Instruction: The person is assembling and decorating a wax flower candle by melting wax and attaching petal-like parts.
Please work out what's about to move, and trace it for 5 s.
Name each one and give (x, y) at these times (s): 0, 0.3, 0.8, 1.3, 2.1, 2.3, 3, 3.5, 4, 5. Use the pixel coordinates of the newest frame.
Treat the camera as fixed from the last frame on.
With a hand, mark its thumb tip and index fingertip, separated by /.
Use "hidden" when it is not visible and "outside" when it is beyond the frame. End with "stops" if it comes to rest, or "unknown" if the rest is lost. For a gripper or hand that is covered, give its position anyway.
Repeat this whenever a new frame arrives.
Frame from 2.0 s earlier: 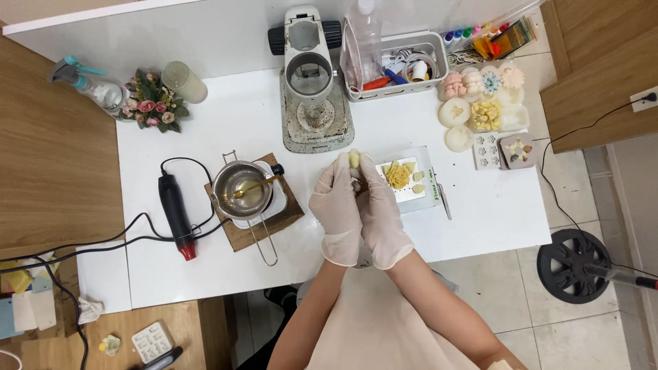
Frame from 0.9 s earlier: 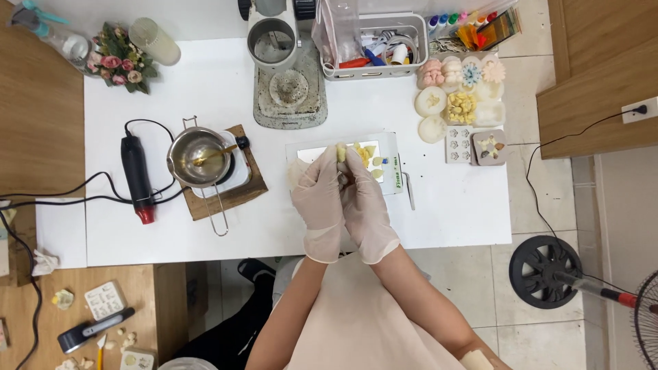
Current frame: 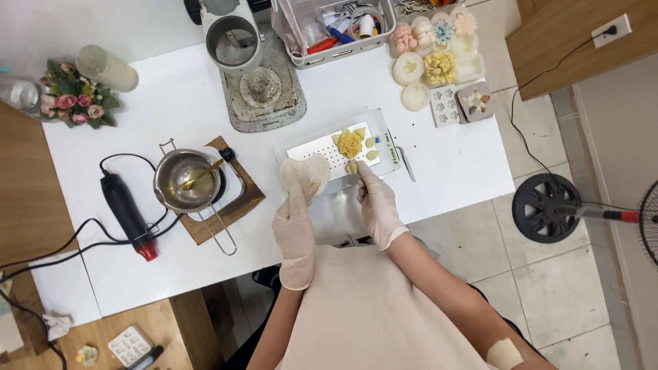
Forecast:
steel melting pot: (187, 182) (187, 182) (187, 182) (187, 182) (187, 182) (187, 182) (204, 166) (236, 162) (271, 165) (269, 173)
small gold spoon: (203, 174) (203, 174) (203, 174) (203, 174) (203, 174) (203, 174) (210, 152) (273, 156) (301, 167) (335, 178)
left hand: (297, 191)/(308, 182) (289, 188)/(301, 180) (286, 188)/(298, 180) (260, 194)/(257, 180) (192, 234)/(222, 221) (200, 219)/(241, 210) (233, 211)/(245, 229) (259, 216)/(268, 228) (288, 222)/(295, 229) (287, 223)/(294, 230)
right hand: (362, 166)/(357, 168) (359, 169)/(353, 173) (370, 177)/(362, 169) (389, 188)/(371, 182) (281, 196)/(280, 176) (234, 170)/(249, 144) (243, 140)/(236, 147) (323, 146)/(315, 153) (347, 148)/(335, 160) (382, 158)/(367, 171)

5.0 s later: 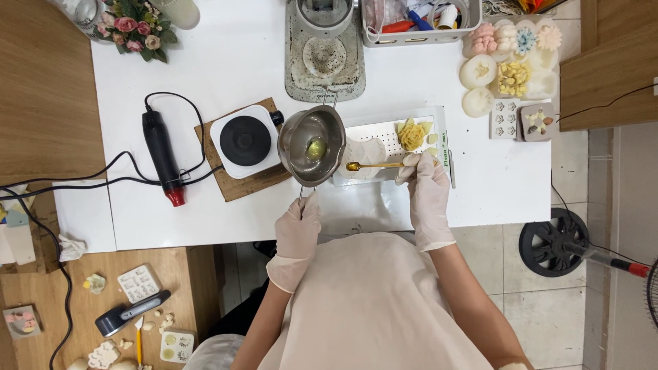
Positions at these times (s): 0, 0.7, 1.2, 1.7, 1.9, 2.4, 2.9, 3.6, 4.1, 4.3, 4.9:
steel melting pot: (311, 146) (310, 146) (313, 147) (320, 146) (323, 146) (322, 144) (310, 142) (312, 144) (315, 143) (317, 143) (331, 142)
small gold spoon: (377, 165) (376, 170) (378, 165) (356, 155) (353, 155) (358, 156) (380, 171) (378, 170) (380, 163) (375, 157) (360, 150)
left hand: (316, 200)/(320, 208) (315, 202)/(318, 207) (317, 201)/(320, 206) (323, 201)/(324, 211) (324, 200)/(325, 213) (325, 200)/(326, 209) (315, 196)/(319, 208) (317, 199)/(320, 206) (320, 198)/(323, 207) (321, 199)/(324, 205) (329, 198)/(330, 208)
right hand: (429, 155)/(410, 165) (419, 164)/(407, 172) (425, 158)/(414, 166) (400, 146)/(389, 154) (397, 145)/(386, 153) (409, 143)/(392, 153) (422, 163)/(409, 171) (416, 167)/(406, 175) (430, 153)/(418, 162) (427, 147)/(413, 156) (405, 144)/(393, 150)

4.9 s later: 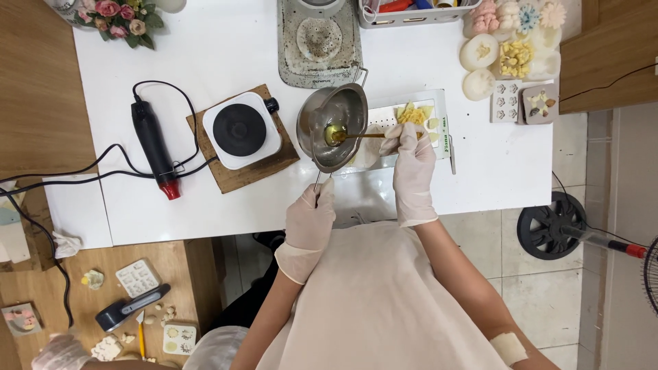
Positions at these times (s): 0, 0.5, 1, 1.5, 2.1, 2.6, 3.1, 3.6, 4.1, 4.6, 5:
steel melting pot: (332, 127) (334, 129) (326, 127) (326, 129) (339, 133) (335, 130) (325, 129) (323, 130) (323, 129) (296, 131) (245, 132)
small gold spoon: (362, 136) (367, 139) (396, 156) (391, 156) (364, 140) (378, 144) (392, 155) (393, 155) (391, 146) (303, 141) (267, 139)
left hand: (331, 187)/(332, 196) (333, 187)/(333, 198) (325, 185)/(326, 194) (326, 186)/(328, 195) (333, 190)/(331, 199) (330, 188)/(328, 195) (322, 187)/(320, 195) (321, 187)/(321, 197) (322, 187)/(324, 195) (298, 181)/(310, 203) (247, 173)/(272, 193)
right hand: (408, 128)/(396, 135) (418, 127)/(401, 137) (445, 151)/(429, 159) (422, 162)/(417, 168) (409, 135)/(397, 142) (431, 137)/(410, 145) (439, 151)/(424, 158) (434, 156)/(426, 160) (447, 140)/(430, 147) (336, 148)/(325, 148) (305, 167)/(298, 158)

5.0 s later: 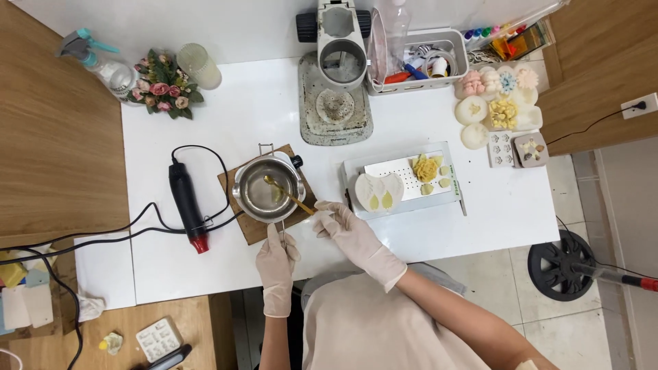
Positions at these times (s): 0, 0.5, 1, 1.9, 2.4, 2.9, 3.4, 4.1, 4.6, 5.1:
steel melting pot: (268, 190) (260, 183) (257, 182) (252, 185) stops
small gold spoon: (289, 195) (270, 191) stops
pale green wax leaf: (444, 183) (444, 183) (444, 183) (444, 183) (444, 183) (444, 183) (444, 183) (444, 183) (444, 187) (423, 214)
left hand: (269, 227)/(292, 244) (258, 218)/(278, 236) (262, 219)/(281, 232) (243, 224)/(226, 225) (326, 225)/(313, 215) (350, 228)/(346, 216) (356, 228)/(352, 214) (358, 232)/(354, 219) (363, 232)/(361, 220) (359, 220)/(363, 214)
right hand: (323, 218)/(315, 210) (290, 227)/(300, 197) (293, 226)/(310, 197) (322, 233)/(326, 209) (425, 200)/(426, 196) (422, 197)/(422, 199) (424, 198)/(425, 200) (441, 174)/(442, 175) (445, 187)/(445, 186) (428, 214)/(428, 213)

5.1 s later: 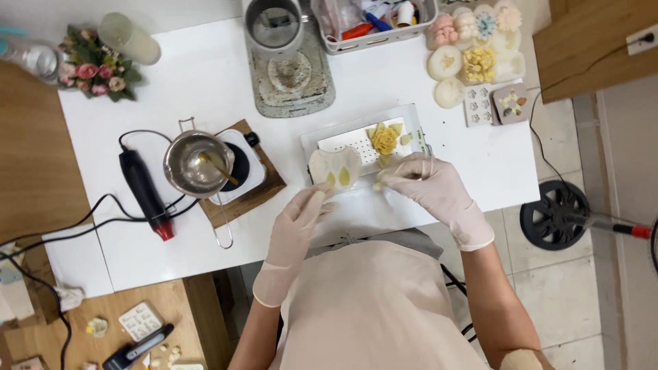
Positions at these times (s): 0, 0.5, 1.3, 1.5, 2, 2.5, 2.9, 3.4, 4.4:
steel melting pot: (198, 164) (198, 164) (198, 164) (198, 164) (200, 154) (211, 152) (215, 153) (227, 152) (255, 149)
small gold spoon: (219, 170) (219, 170) (213, 148) (211, 146) (215, 139) (225, 134) (227, 136) (231, 150) (252, 149)
pale green wax leaf: (378, 185) (292, 195) (181, 208) (189, 218) (216, 204) (216, 202) (220, 203) (238, 197) (269, 192)
left hand: (311, 193)/(319, 186) (229, 195)/(260, 197) (189, 209)/(204, 206) (198, 220)/(213, 220) (236, 205)/(248, 196) (237, 204)/(249, 202) (242, 203)/(248, 210) (257, 204)/(264, 203) (287, 195)/(292, 186)
right hand: (386, 184)/(388, 183) (236, 211)/(235, 199) (235, 157)/(235, 149) (230, 147)/(228, 142) (241, 133)/(238, 127) (251, 124)/(248, 120) (252, 122)/(250, 118) (255, 133)/(254, 132) (280, 133)/(276, 134)

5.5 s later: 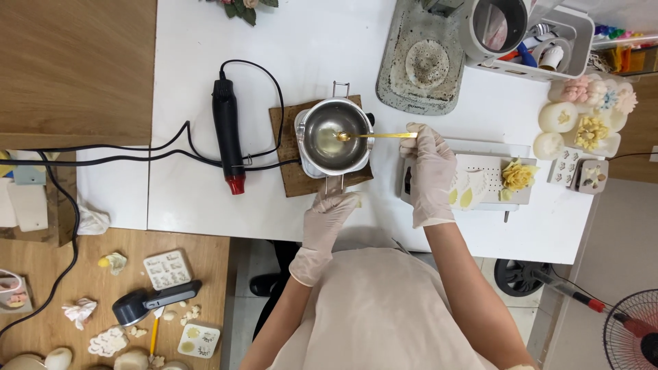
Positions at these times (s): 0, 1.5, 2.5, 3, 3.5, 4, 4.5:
small gold spoon: (375, 136) (373, 131) (368, 147) (350, 140) stops
pale green wax leaf: (357, 201) (332, 136) (328, 139) (319, 142) (338, 150) (349, 149) (352, 151)
left hand: (348, 202)/(344, 186) (329, 137)/(324, 126) (325, 140)/(325, 128) (317, 139)/(310, 129) (335, 148)/(328, 138) (346, 147)/(338, 137) (349, 148)/(341, 138)
right hand: (423, 128)/(410, 128) (423, 117)/(409, 116) (402, 146)/(391, 144) (485, 197)/(494, 175) (515, 189)/(542, 153) (501, 187)/(526, 163) (501, 187)/(528, 152)

